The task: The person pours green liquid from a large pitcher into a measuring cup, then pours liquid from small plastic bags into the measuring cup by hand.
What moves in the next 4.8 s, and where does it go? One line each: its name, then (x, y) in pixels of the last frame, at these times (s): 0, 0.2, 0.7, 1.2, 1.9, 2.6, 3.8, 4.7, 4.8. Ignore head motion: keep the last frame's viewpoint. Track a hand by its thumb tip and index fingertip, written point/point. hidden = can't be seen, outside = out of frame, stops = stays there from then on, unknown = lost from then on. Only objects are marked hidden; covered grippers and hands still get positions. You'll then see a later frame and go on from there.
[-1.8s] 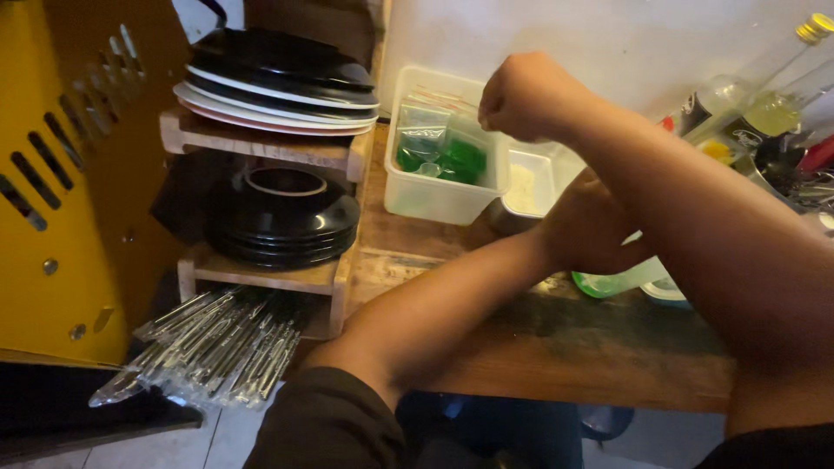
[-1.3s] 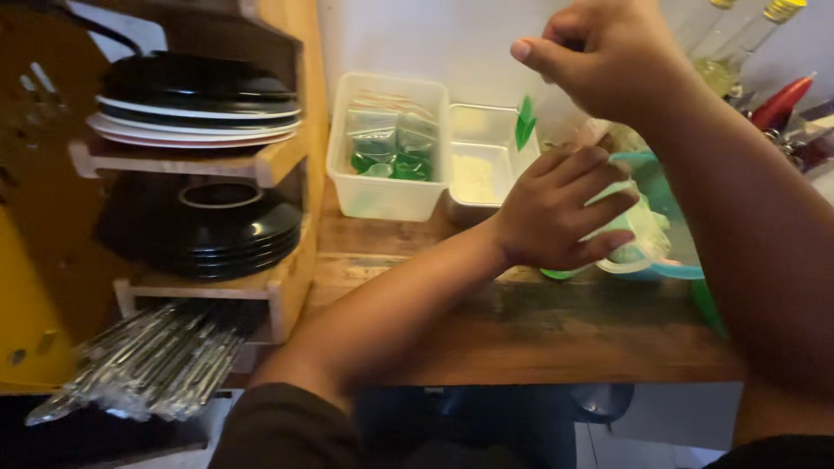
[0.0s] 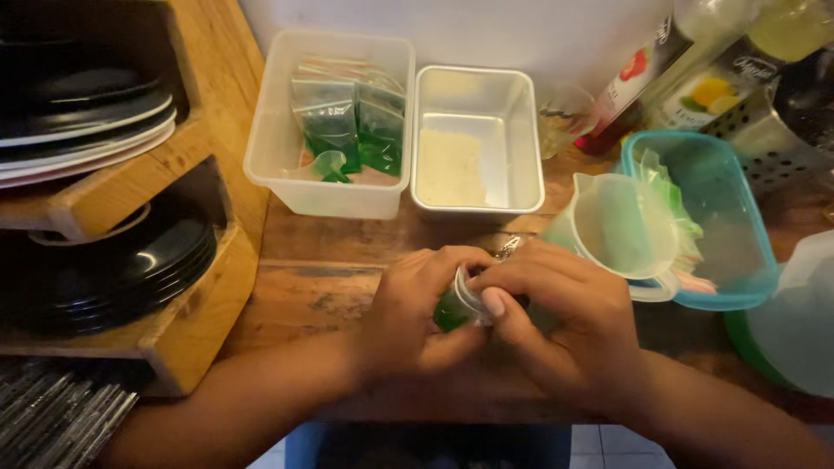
left hand: (488, 316)/(492, 268) (473, 307)/(479, 265) (484, 321)/(479, 264) (483, 321)/(480, 247) (493, 325)/(482, 250) (485, 314)/(485, 254) (468, 338)/(477, 258) (490, 304)/(485, 238) (491, 304)/(487, 237)
right hand: (491, 296)/(476, 292) (479, 293)/(469, 273) (483, 304)/(489, 280) (470, 289)/(486, 289) (477, 285)/(469, 285) (473, 301)/(464, 273) (475, 309)/(468, 269) (482, 296)/(459, 273) (484, 297)/(459, 272)

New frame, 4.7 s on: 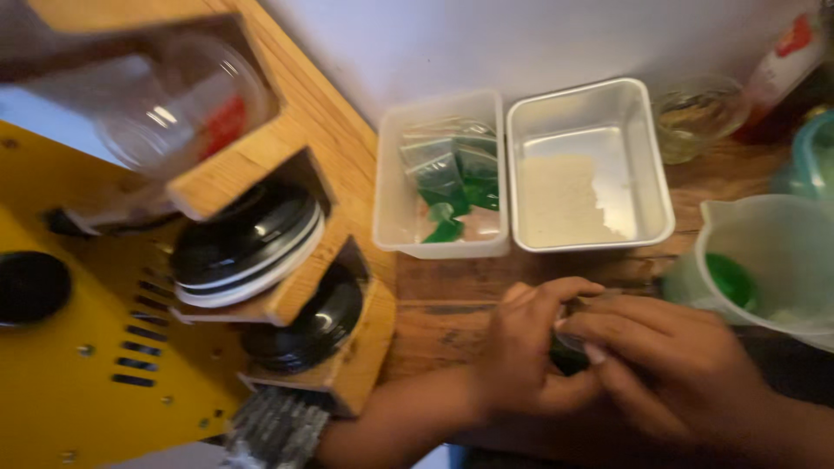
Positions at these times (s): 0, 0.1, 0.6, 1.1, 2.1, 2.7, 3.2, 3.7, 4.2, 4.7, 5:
small zip bag of green liquid: (569, 345) (573, 344) (577, 345) (585, 347) (604, 384) (621, 418) (643, 431) outside outside outside outside
left hand: (609, 364)/(598, 289) (610, 365)/(599, 287) (610, 366)/(595, 287) (614, 379)/(606, 305) (640, 416)/(630, 343) outside/(625, 386) outside/(648, 376) (659, 457)/(654, 327) (664, 448)/(669, 339) (672, 438)/(672, 344) (673, 439)/(673, 347)
right hand: (598, 356)/(569, 329) (601, 357)/(569, 328) (608, 359)/(569, 337) (623, 362)/(595, 347) (624, 419)/(633, 368) (658, 390)/(622, 359) (670, 390)/(650, 367) outside outside outside outside

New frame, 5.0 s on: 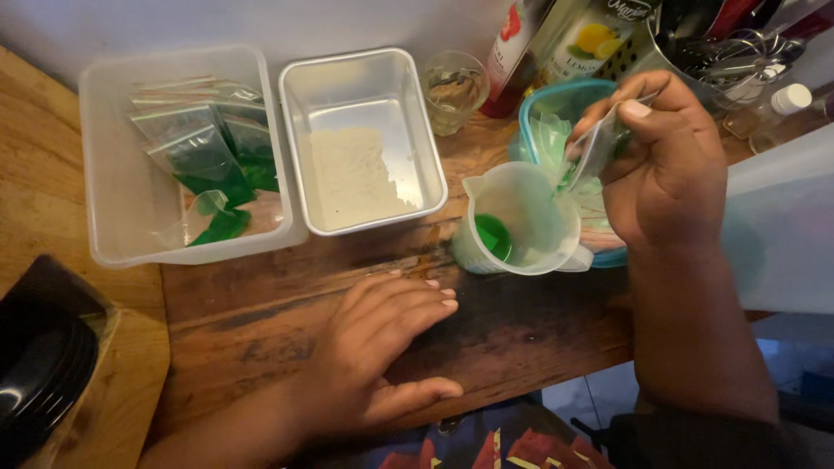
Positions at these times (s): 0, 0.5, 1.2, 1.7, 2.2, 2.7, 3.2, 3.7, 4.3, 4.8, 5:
right hand: (629, 111)/(625, 105) (629, 113)/(625, 106) (632, 116)/(627, 108) (633, 117)/(629, 108) (635, 119)/(630, 108) (637, 121)/(633, 109) (636, 124)/(633, 113) (637, 124)/(636, 114) (643, 125)/(638, 115) (642, 131)/(640, 119) (643, 132)/(640, 120)

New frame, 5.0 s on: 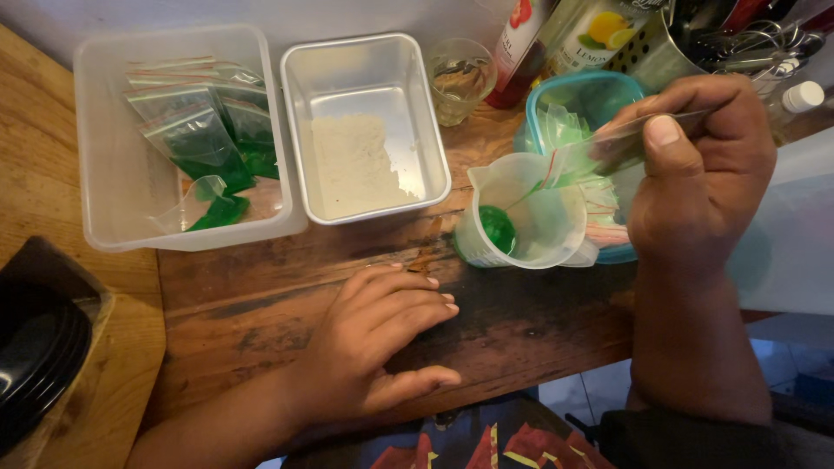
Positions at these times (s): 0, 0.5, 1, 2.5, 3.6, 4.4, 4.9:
small zip bag of green liquid: (602, 152) (597, 162) (588, 169) (582, 153) hidden hidden hidden
small zip bag of green liquid: (212, 205) (212, 205) (212, 205) (212, 205) (212, 205) (188, 191) (126, 125)
left hand: (460, 380)/(450, 315) (459, 380)/(450, 317) (459, 381)/(449, 317) (458, 381)/(449, 319) (447, 392)/(445, 332) (437, 397)/(433, 340) (434, 393)/(429, 341)
right hand: (656, 122)/(653, 111) (642, 137)/(648, 112) (623, 136)/(651, 115) (623, 131)/(605, 60) (483, 210)/(494, 170) (202, 162)/(217, 174) (179, 110)/(178, 109)

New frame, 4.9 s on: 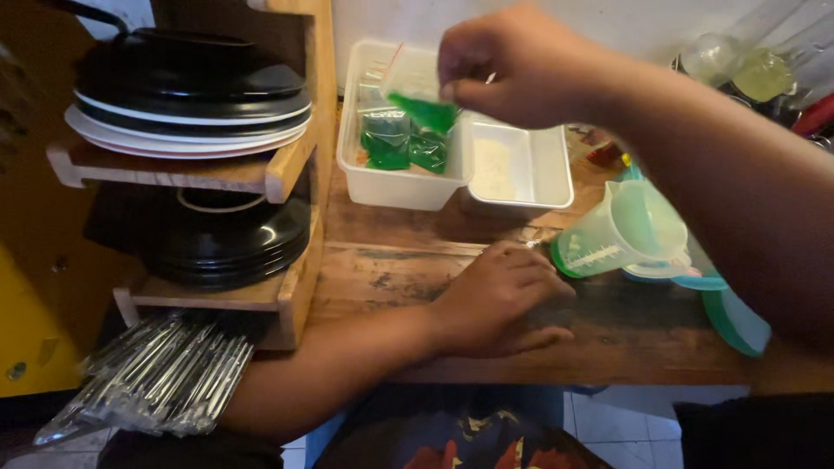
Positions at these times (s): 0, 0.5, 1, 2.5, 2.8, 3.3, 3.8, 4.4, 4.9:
small zip bag of green liquid: (421, 94) (556, 207) (542, 244) (520, 244) (523, 241) (518, 240) (526, 231) (524, 252) (530, 266)
left hand: (570, 335)/(569, 296) (527, 281)/(517, 194) (528, 244)/(543, 246) (509, 220)/(531, 223) (512, 222)/(536, 213) (517, 223)/(533, 216) (520, 227)/(533, 194) (542, 287)/(541, 202) (553, 285)/(548, 234)
right hand: (455, 93)/(452, 93) (607, 199)/(617, 193) (566, 275)/(576, 214) (539, 245)/(532, 240) (531, 246)/(540, 257) (517, 250)/(531, 253) (535, 239)/(533, 238) (546, 241)/(536, 248) (541, 285)/(536, 251)

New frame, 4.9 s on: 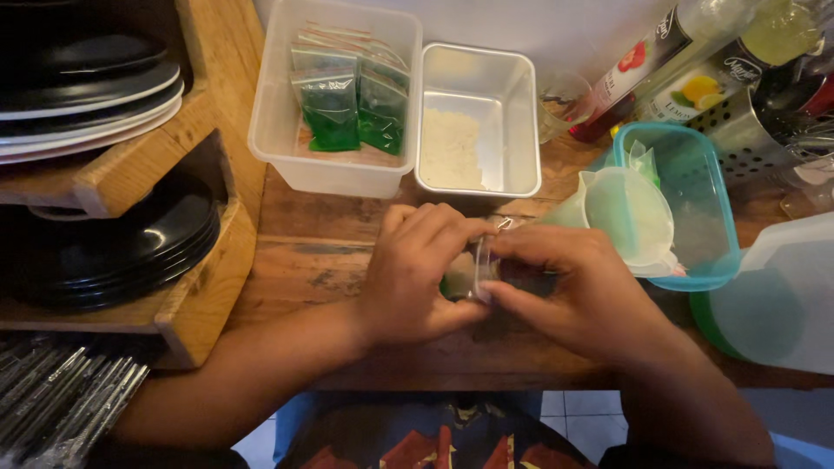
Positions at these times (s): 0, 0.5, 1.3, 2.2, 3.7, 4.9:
small zip bag of green liquid: (472, 271) (469, 270) (470, 276) (532, 280) (716, 263) (710, 254)
left hand: (496, 293)/(493, 234) (504, 300)/(494, 242) (502, 322)/(481, 232) (497, 313)/(471, 199) (492, 268)/(490, 256) (491, 268)/(488, 262)
right hand: (482, 293)/(479, 254) (493, 283)/(483, 270) (450, 313)/(474, 257) (546, 305)/(535, 262) (743, 272)/(748, 261) (741, 258)/(739, 250)

